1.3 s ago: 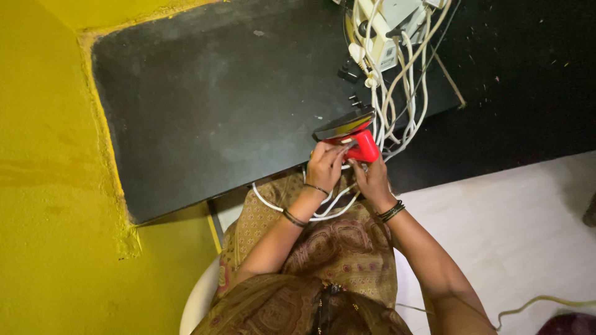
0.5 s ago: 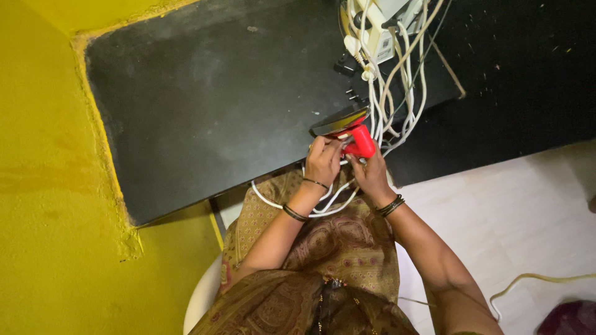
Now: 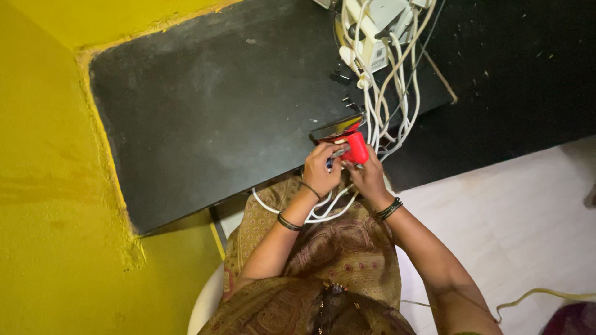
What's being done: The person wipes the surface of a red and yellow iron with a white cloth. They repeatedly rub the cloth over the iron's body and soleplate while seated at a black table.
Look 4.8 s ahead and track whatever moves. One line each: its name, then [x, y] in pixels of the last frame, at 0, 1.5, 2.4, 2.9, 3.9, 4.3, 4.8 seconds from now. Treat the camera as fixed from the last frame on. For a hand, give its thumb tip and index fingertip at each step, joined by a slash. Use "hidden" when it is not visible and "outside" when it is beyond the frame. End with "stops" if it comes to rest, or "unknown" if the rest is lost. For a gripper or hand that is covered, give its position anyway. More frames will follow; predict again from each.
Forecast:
red and yellow iron: [346, 140] [340, 133] [338, 131] stops
small white cloth: hidden [339, 168] [335, 166] [335, 167] [334, 162] [329, 162] [327, 160]
left hand: [338, 158]/[344, 145] [329, 158]/[333, 146] [328, 158]/[333, 144] [327, 157]/[332, 143] [317, 151]/[330, 139] [318, 155]/[330, 139] [315, 162]/[331, 140]
right hand: [348, 162]/[351, 148] [347, 158]/[347, 153] [344, 157]/[345, 152] [341, 155]/[343, 153] [341, 156]/[348, 150] [335, 162]/[348, 154] [330, 163]/[347, 155]

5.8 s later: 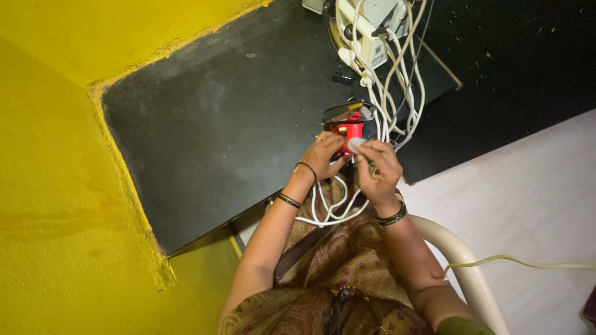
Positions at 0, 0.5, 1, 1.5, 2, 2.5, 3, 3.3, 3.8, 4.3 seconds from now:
small white cloth: [357, 145] [353, 142] [350, 129] [353, 155] [348, 131] [349, 135] [346, 145] [345, 136] [354, 135] [358, 156]
right hand: [360, 154]/[358, 144] [354, 152]/[353, 146] [357, 138]/[356, 128] [352, 156]/[355, 155] [356, 129]/[357, 121] [359, 134]/[359, 125] [349, 150]/[352, 143] [344, 143]/[346, 137] [355, 136]/[360, 129] [362, 157]/[366, 158]

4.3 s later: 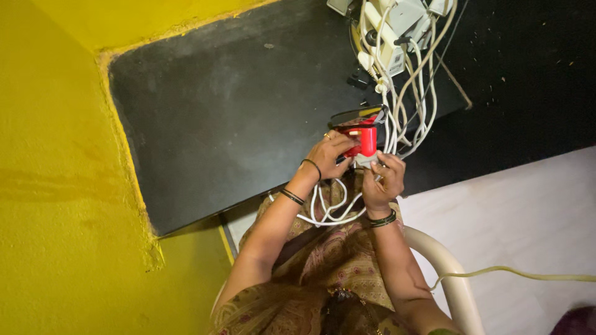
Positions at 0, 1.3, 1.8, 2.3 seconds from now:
left hand: [349, 159]/[354, 146] [340, 154]/[355, 143] stops
right hand: [369, 162]/[373, 164] [356, 165]/[361, 166] stops

